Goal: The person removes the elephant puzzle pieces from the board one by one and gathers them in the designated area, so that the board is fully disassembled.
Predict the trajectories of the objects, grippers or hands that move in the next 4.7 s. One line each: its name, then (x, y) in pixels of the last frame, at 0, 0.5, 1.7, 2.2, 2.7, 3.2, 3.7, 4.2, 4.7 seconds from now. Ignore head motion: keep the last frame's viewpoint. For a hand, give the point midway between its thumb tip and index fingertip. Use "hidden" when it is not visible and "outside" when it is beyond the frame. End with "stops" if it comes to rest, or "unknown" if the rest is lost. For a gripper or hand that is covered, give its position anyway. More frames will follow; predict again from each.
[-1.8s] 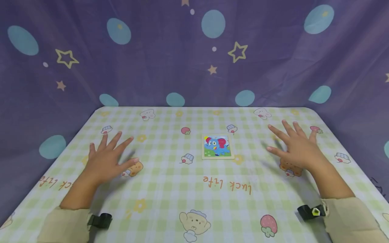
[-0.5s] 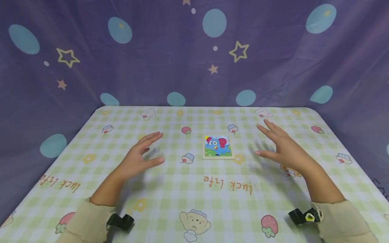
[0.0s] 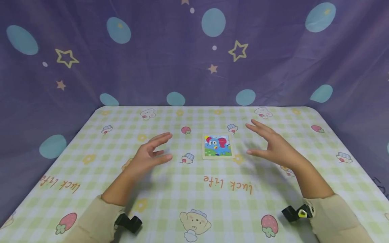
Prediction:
white and red corner puzzle piece: (225, 139) (225, 139) (225, 139) (225, 139) (224, 139) (224, 138) (225, 137) (233, 134) (239, 131)
left hand: (167, 145) (184, 147) (211, 146) (214, 144) (217, 143) stops
right hand: (242, 139) (232, 138) (224, 138) (223, 140) (223, 140) (224, 139) (223, 138) (231, 134) (237, 130)

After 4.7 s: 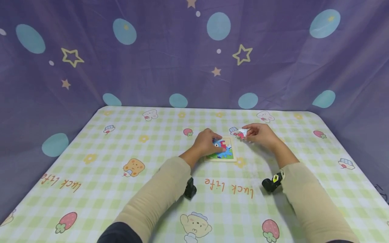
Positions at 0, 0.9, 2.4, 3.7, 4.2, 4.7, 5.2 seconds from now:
right hand: (240, 134) (242, 130) (235, 133) (226, 147) (225, 149) (225, 150) (226, 147)

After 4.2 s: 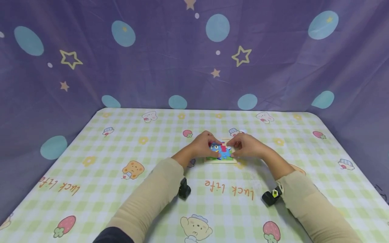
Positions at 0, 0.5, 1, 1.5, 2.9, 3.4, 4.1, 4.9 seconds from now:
red, blue and white puzzle piece: (228, 149) (228, 149) (227, 147) (229, 145) (253, 139) (261, 135) (259, 131) (255, 132)
right hand: (225, 150) (225, 151) (225, 148) (228, 145) (251, 138) (259, 133) (257, 130) (253, 131)

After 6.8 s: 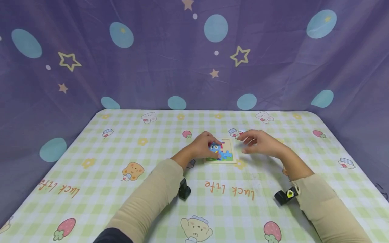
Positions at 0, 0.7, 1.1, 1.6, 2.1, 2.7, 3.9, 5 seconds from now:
blue and green corner puzzle piece: (227, 156) (227, 156) (228, 156) (228, 155) (230, 154) (238, 153) (262, 143) (271, 132)
right hand: (236, 146) (226, 153) (224, 155) (226, 154) (227, 151) (235, 149) (259, 140) (269, 129)

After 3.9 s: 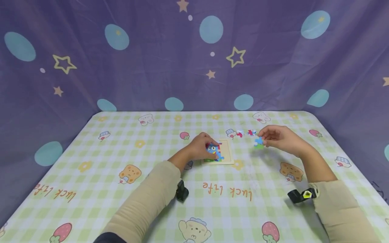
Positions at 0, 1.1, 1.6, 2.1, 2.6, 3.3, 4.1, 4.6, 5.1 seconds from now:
blue and green corner puzzle piece: (259, 143) (268, 132) (266, 130) stops
right hand: (256, 140) (266, 129) (263, 129) (262, 131) (263, 129) (259, 126) (245, 125) (237, 127) (229, 131)

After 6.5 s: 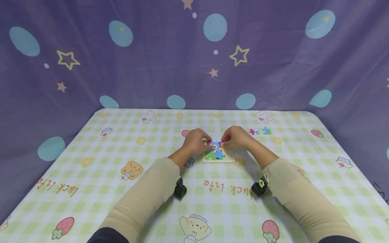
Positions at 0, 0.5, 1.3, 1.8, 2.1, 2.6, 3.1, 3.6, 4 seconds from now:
light blue puzzle piece with red tabs: (217, 143) (217, 143) (217, 141) (224, 138) (230, 137) (240, 136) (251, 133) (252, 137) (247, 140)
right hand: (219, 144) (219, 143) (219, 140) (226, 136) (231, 135) (241, 135) (251, 132) (252, 135) (248, 137)

